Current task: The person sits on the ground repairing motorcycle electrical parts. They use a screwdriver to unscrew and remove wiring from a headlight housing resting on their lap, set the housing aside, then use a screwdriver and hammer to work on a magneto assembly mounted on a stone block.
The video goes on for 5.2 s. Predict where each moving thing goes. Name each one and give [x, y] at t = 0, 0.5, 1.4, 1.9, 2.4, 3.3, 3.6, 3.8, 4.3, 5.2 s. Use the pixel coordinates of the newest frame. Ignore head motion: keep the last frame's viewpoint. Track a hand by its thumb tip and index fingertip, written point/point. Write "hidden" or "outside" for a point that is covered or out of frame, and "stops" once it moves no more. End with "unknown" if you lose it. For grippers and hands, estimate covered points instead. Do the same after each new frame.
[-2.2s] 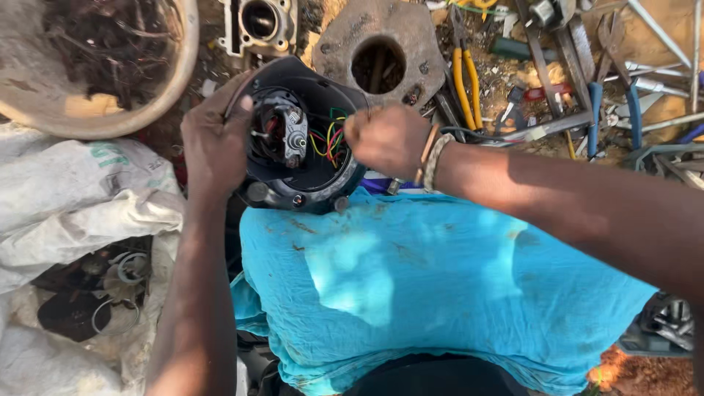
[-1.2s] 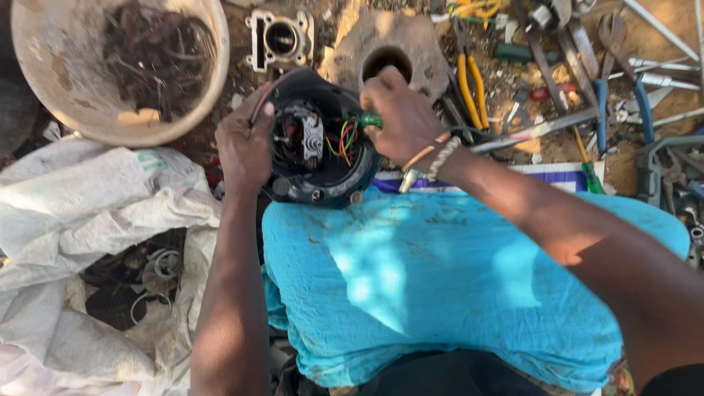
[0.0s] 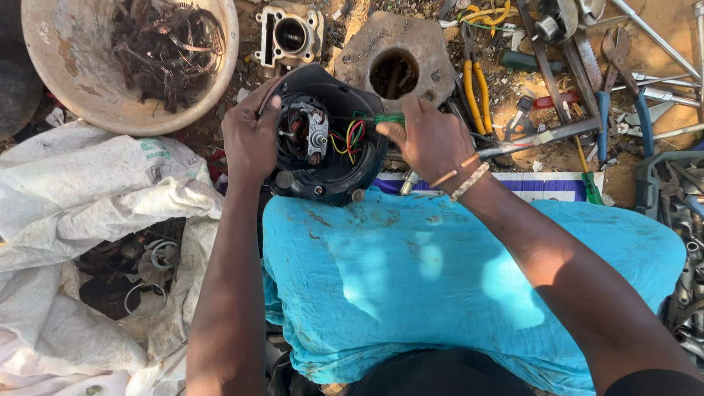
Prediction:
black round plastic housing: [324, 135] [322, 134] [322, 134] [324, 134] [328, 143] [325, 136] [315, 139] [311, 137] stops
green-handled screwdriver with steel shaft: [382, 119] [371, 120] [377, 120] [379, 119] [385, 118] [395, 157] [359, 150] [353, 150] stops
left hand: [278, 99]/[277, 79] [279, 97]/[277, 76] [280, 97]/[278, 77] [282, 98]/[278, 77] [337, 77]/[324, 63] [274, 98]/[269, 89] [266, 99]/[262, 89] [264, 96]/[259, 82] [264, 83]/[265, 67] [264, 83]/[266, 69]
right hand: [389, 134]/[399, 116] [385, 137]/[378, 112] [384, 132]/[393, 105] [385, 132]/[392, 102] [389, 131]/[387, 110] [404, 167]/[410, 151] [361, 165]/[366, 145] [362, 166]/[357, 149] stops

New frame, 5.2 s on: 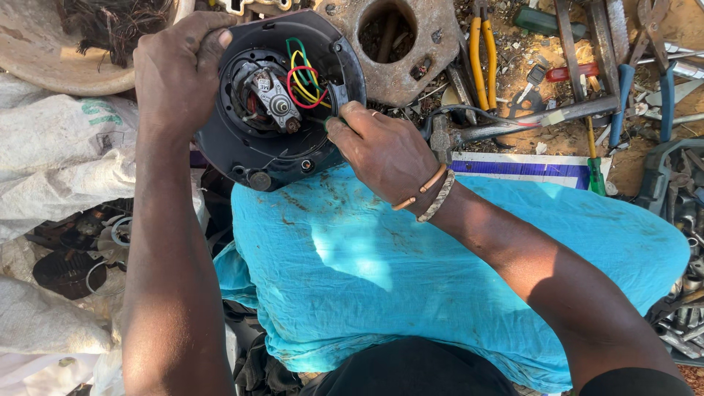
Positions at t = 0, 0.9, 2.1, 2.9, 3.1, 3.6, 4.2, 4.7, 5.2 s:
black round plastic housing: [282, 101] [300, 103] [310, 103] stops
electric motor with red base and coloured wires: [267, 99] [279, 99] [285, 99] [285, 102] stops
green-handled screwdriver with steel shaft: [331, 123] [352, 126] [362, 121] [348, 128] [359, 127] [345, 127] stops
left hand: [225, 34]/[228, 16] [244, 37]/[240, 21] [254, 43]/[251, 27] [251, 43]/[249, 29] [252, 43]/[248, 29] [249, 45]/[250, 29] [248, 43]/[248, 26] [249, 44]/[248, 29] [282, 48]/[274, 18]
right hand: [343, 143]/[333, 124] [346, 135]/[375, 134] [364, 137]/[373, 109] [363, 151]/[361, 137] [364, 146]/[376, 126] [352, 147]/[347, 128] [348, 145]/[357, 113] [349, 141]/[349, 133] [343, 132]/[354, 122]

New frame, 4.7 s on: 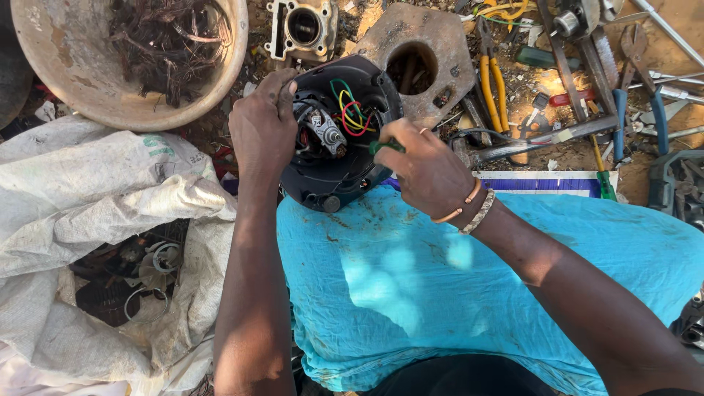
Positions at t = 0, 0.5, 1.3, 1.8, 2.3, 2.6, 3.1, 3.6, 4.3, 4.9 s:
electric motor with red base and coloured wires: [320, 131] [320, 135] [328, 136] [324, 140] stops
green-handled screwdriver with steel shaft: [378, 146] [382, 147] [390, 123] [397, 125] [417, 180] [399, 174] [395, 171] [391, 171] stops
left hand: [293, 84]/[291, 72] [319, 87]/[311, 63] [288, 102]/[289, 73] [319, 76]/[313, 56] [291, 92]/[288, 71] [290, 94]/[286, 74] [290, 94]/[287, 74] [291, 95]/[287, 73] [293, 93]/[291, 76] [294, 95]/[292, 79]
right hand: [382, 161]/[383, 154] [377, 153]/[385, 145] [389, 123]/[404, 104] [394, 137]/[407, 118] [430, 184]/[442, 171] [404, 177]/[414, 165] [401, 175]/[411, 162] [396, 176]/[406, 164] [398, 179]/[412, 176] [403, 190]/[397, 175]

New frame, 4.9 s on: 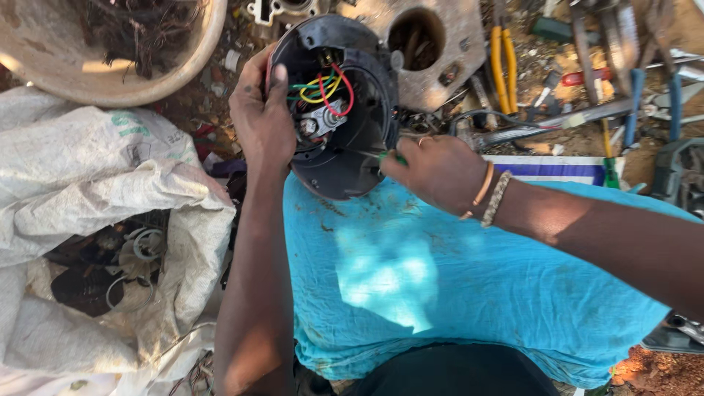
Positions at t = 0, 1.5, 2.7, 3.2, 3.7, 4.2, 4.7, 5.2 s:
green-handled screwdriver with steel shaft: [388, 156] [389, 144] [385, 142] [383, 147] [386, 140] [389, 137] [389, 141] [422, 151]
right hand: [401, 174]/[396, 158] [393, 158]/[407, 138] [392, 159]/[398, 128] [388, 167]/[389, 132] [403, 148]/[395, 140] [404, 150]/[397, 125] [392, 151]/[401, 130] [439, 158]/[445, 144]

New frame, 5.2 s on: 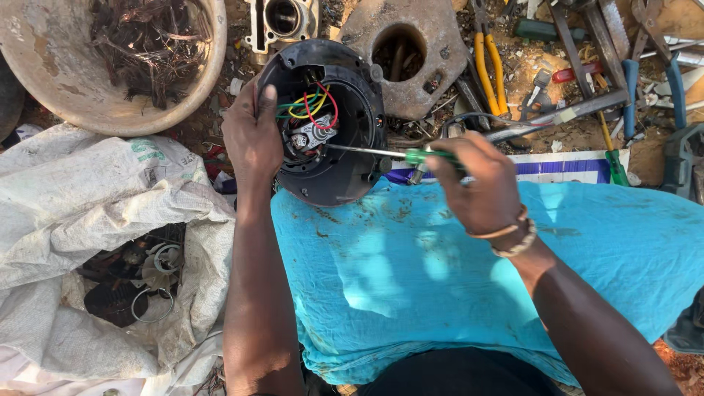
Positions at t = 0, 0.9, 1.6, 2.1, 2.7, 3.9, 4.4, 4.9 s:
black round plastic housing: [322, 122] [325, 122] [404, 119] [420, 136] [415, 146] [410, 159] [441, 164] [417, 165]
electric motor with red base and coloured wires: [309, 139] [328, 138] stops
green-handled screwdriver with steel shaft: [412, 156] [503, 154] stops
left hand: [270, 87]/[267, 77] [252, 110]/[249, 95] [331, 128]/[313, 98] [360, 151]/[322, 111] [381, 129]/[381, 78] [383, 106]/[378, 74] [414, 119]/[433, 70] [445, 187]/[442, 152]
right hand: [427, 161]/[433, 148] [477, 158]/[483, 135] [461, 170]/[463, 152] [458, 181]/[459, 170] [411, 123]/[402, 118] [518, 108]/[528, 113] [472, 150]/[462, 125] [586, 102]/[655, 50]

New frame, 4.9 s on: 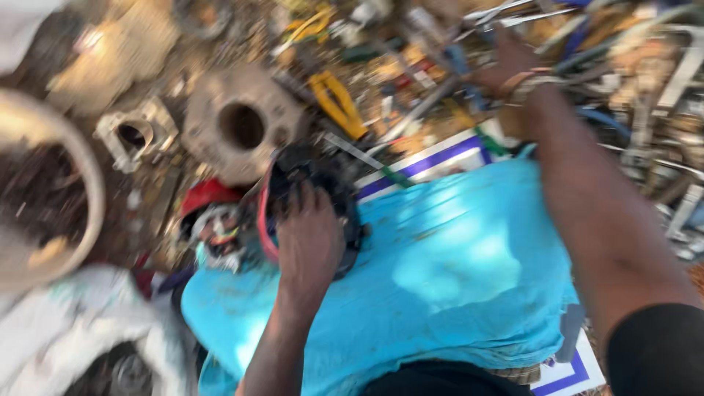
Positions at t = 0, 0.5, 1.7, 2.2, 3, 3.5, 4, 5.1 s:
black round plastic housing: [306, 211] [304, 209] [315, 204] [316, 204] [317, 203] [317, 205] [320, 206] [306, 215]
blue-handled metal snips: [462, 46] [473, 33] [346, 214] [353, 210] [352, 212] [348, 208] [349, 208] [439, 127]
left hand: [343, 219]/[322, 191] [319, 219]/[287, 191] [311, 209]/[311, 209] [311, 208]/[312, 208] [316, 212]/[315, 213] [315, 215]/[316, 216] [319, 220]/[318, 222] [302, 211]/[289, 185]
right hand: [461, 79]/[497, 13] [495, 83]/[529, 13] [405, 224]/[404, 196] [411, 217]/[406, 182] [407, 225]/[404, 189] [406, 217]/[404, 188] [407, 215]/[405, 179] [493, 146]/[494, 99]

